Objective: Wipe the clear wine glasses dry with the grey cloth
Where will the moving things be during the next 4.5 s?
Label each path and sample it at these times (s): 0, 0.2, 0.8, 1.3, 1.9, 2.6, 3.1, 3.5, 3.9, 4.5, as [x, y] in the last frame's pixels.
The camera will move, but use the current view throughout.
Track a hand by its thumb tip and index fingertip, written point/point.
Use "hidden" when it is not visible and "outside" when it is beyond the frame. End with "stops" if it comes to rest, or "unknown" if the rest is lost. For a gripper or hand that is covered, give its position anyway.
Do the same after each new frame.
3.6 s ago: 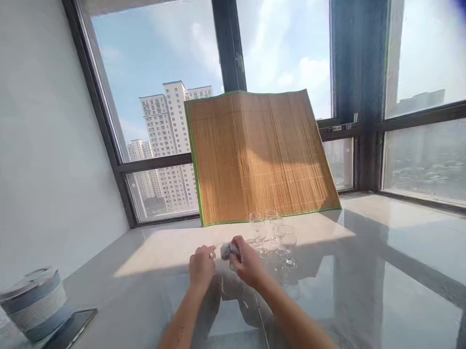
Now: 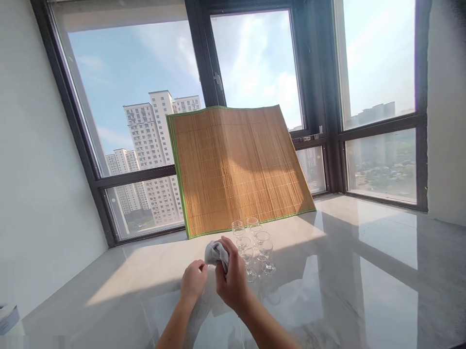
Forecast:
grey cloth: [216, 254] [273, 221] [285, 234] [283, 234] stops
clear wine glass: [211, 256] [218, 259] [242, 251] [250, 251] [239, 256] [190, 251] [195, 243] stops
clear wine glass: [265, 249] [265, 249] [265, 249] [265, 249] [265, 249] [265, 249] [265, 249] [265, 249] [265, 246] [214, 270]
left hand: [208, 267]/[208, 273] [208, 263]/[210, 269] [234, 272]/[235, 280] [255, 293]/[256, 272] [254, 302]/[252, 279] [203, 270]/[197, 262] [205, 269]/[200, 262] [219, 264]/[220, 259] [280, 297]/[278, 271] [222, 315]/[227, 291]
right hand: [222, 263]/[223, 239] [274, 227]/[286, 210] [288, 239]/[289, 223] [287, 238]/[288, 223] stops

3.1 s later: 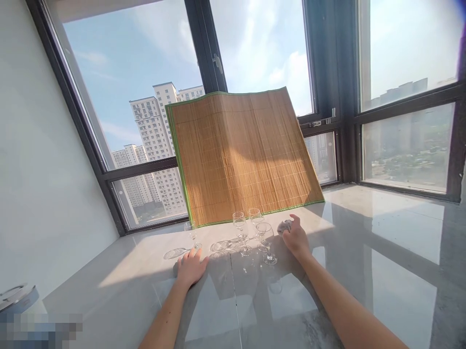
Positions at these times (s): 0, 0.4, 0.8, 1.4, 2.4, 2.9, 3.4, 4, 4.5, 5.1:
clear wine glass: [266, 238] [266, 238] [265, 237] [212, 258] [191, 242] stops
clear wine glass: [242, 236] [242, 236] [242, 236] [242, 236] [242, 236] [239, 237] [187, 252] stops
clear wine glass: [258, 232] [258, 232] [258, 232] [258, 232] [258, 232] [258, 232] [258, 232] [258, 232] [255, 235] [205, 231]
left hand: [206, 257]/[201, 250] [219, 253]/[220, 249] [279, 288]/[278, 261] [219, 301]/[225, 279] [216, 272]/[212, 259] [252, 276]/[249, 256] [193, 286]/[192, 269] [251, 282]/[253, 266] [272, 273]/[269, 253] [222, 252]/[216, 243]

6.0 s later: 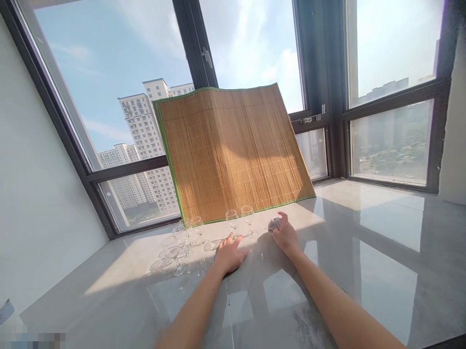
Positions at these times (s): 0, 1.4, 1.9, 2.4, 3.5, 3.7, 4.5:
grey cloth: [275, 224] [271, 224] [272, 224] [269, 227] [228, 255] [227, 254] [238, 244]
clear wine glass: [232, 221] [191, 237] stops
clear wine glass: [248, 216] [248, 216] [246, 224] [193, 249] [194, 248] [192, 248] [191, 245]
left hand: [245, 252]/[241, 237] [237, 263]/[238, 247] [260, 257]/[257, 241] [212, 279]/[205, 265] [193, 265]/[189, 275] [193, 265]/[189, 274] [199, 261]/[194, 258]
right hand: [277, 229]/[277, 213] [276, 230]/[275, 213] [277, 229]/[275, 212] [273, 230]/[271, 213] [237, 265]/[222, 240] [238, 264]/[222, 240] [245, 248]/[236, 227]

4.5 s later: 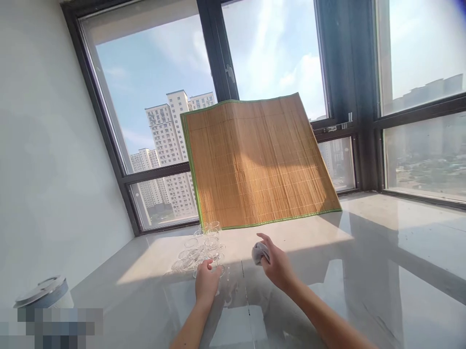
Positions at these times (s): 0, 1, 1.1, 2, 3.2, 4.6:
grey cloth: [260, 253] [241, 252] [241, 253] [246, 245] [250, 246] [241, 247]
clear wine glass: [212, 249] [226, 249] [228, 247] [237, 253] stops
left hand: [218, 266]/[213, 262] [220, 260]/[223, 266] [222, 261]/[227, 266] [228, 270]/[231, 275] [228, 264]/[228, 272] [231, 272]/[230, 279]
right hand: [267, 258]/[257, 236] [245, 255]/[241, 236] [244, 257]/[241, 238] [253, 243]/[254, 229] [253, 239]/[256, 231] [239, 250]/[243, 236]

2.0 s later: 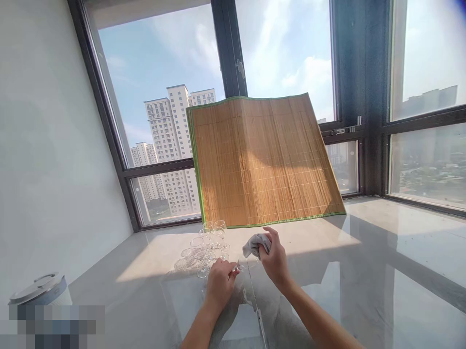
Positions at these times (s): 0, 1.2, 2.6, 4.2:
grey cloth: [256, 245] [259, 247] [253, 248] [277, 231]
clear wine glass: [245, 253] [246, 253] [247, 255] [264, 231]
left hand: [236, 270]/[238, 276] [236, 264]/[236, 273] [238, 272]/[238, 279] [263, 250]/[264, 246]
right hand: [263, 244]/[264, 230] [262, 240]/[265, 232] [251, 251]/[254, 236] [279, 233]/[281, 221]

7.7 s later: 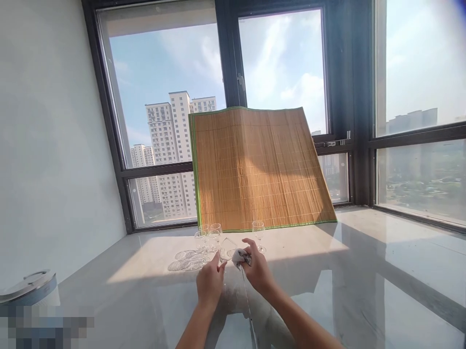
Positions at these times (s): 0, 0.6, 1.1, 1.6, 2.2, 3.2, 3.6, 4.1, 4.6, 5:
grey cloth: [242, 258] [250, 248] [249, 248] [247, 267] [246, 256] [244, 259] [244, 262] [245, 262] [242, 268] [254, 244]
clear wine glass: [228, 251] [235, 254] [233, 256] [237, 268] [238, 260] [236, 261] [238, 263] [237, 264] [235, 269] [238, 254]
left hand: [222, 262]/[218, 252] [223, 265]/[229, 257] [218, 268]/[225, 263] [221, 270]/[230, 267] [226, 270]/[230, 264] [224, 270]/[229, 266] [226, 271]/[230, 268] [225, 272]/[228, 271] [223, 274]/[229, 273] [234, 267]/[234, 272]
right hand: [244, 262]/[242, 242] [253, 252]/[254, 236] [250, 251]/[254, 236] [251, 277]/[242, 250] [248, 251]/[248, 237] [247, 259]/[245, 243] [249, 257]/[253, 246] [249, 263]/[251, 247] [248, 273]/[243, 256] [258, 245]/[260, 235]

